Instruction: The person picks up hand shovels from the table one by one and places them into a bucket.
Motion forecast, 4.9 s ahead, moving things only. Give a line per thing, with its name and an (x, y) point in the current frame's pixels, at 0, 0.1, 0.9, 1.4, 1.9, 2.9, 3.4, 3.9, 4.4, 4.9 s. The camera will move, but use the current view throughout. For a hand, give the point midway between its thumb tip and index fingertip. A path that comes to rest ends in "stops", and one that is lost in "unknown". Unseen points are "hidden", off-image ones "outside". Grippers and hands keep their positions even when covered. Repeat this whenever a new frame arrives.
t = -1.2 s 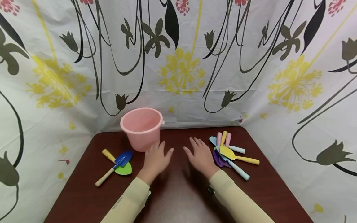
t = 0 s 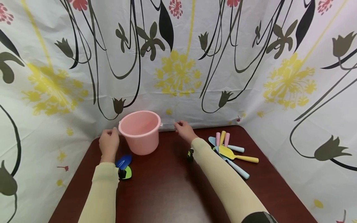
pink plastic bucket: (141, 133) (141, 133) (141, 133) (141, 132) (143, 133) (158, 134) (167, 140) (172, 146) (177, 151) (177, 152)
left hand: (117, 129) (116, 128) (122, 125) (123, 125) (124, 124) (141, 125) (148, 130) (153, 135) (158, 140) (159, 141)
right hand: (177, 124) (175, 122) (163, 116) (161, 119) (163, 119) (180, 121) (189, 125) (195, 131) (201, 136) (202, 137)

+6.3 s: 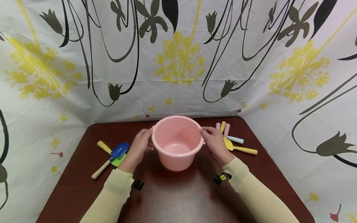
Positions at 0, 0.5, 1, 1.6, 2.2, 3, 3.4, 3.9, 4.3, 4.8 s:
blue shovel with wooden handle: (111, 159) (111, 159) (111, 159) (115, 155) (115, 155) (113, 150) (116, 148) (119, 137) (126, 128) (137, 119)
left hand: (156, 131) (135, 139) (109, 154) (109, 161) (108, 165) (106, 158) (107, 155) (108, 147) (110, 141) (116, 134)

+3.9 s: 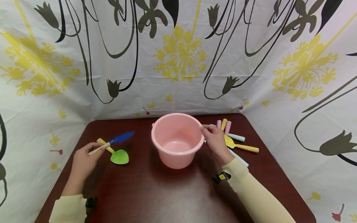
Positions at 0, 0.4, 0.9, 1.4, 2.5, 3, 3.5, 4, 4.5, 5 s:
blue shovel with wooden handle: (112, 142) (113, 136) (120, 129) (134, 126) (162, 130) (171, 130) (178, 132) (182, 134) (183, 137) (183, 140)
left hand: (107, 145) (109, 139) (115, 133) (128, 129) (157, 132) (166, 131) (175, 131) (179, 132) (182, 137) (183, 140)

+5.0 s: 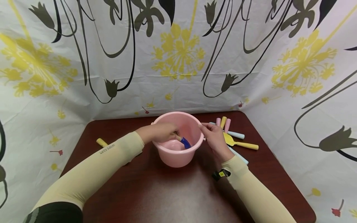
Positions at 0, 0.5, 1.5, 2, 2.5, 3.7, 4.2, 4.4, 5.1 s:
blue shovel with wooden handle: (181, 139) (180, 141) (175, 142) stops
left hand: (182, 139) (180, 140) (175, 140) (176, 141) (178, 137) (155, 121) (124, 123) (118, 128) (107, 139)

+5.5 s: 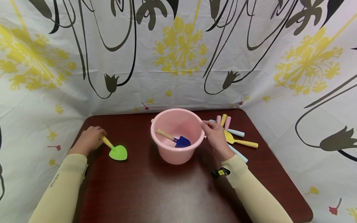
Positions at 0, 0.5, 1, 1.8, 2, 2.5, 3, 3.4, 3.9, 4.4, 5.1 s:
green shovel with yellow handle: (112, 147) (113, 147) (115, 147) (117, 148) (117, 148) (119, 148) (119, 147) (117, 145) (113, 141) (111, 135) (107, 128)
left hand: (107, 138) (107, 142) (108, 145) (111, 149) (113, 148) (116, 147) (117, 146) (116, 144) (112, 140) (107, 134) (105, 126)

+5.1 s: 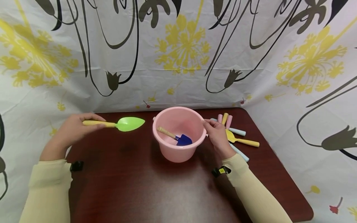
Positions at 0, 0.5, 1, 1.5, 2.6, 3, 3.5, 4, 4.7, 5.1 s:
green shovel with yellow handle: (115, 125) (124, 120) (139, 117) (154, 119) (174, 131) (175, 134) (177, 137) stops
left hand: (108, 124) (116, 118) (133, 115) (149, 114) (172, 127) (176, 131) (178, 136) (180, 138) (180, 137) (180, 134)

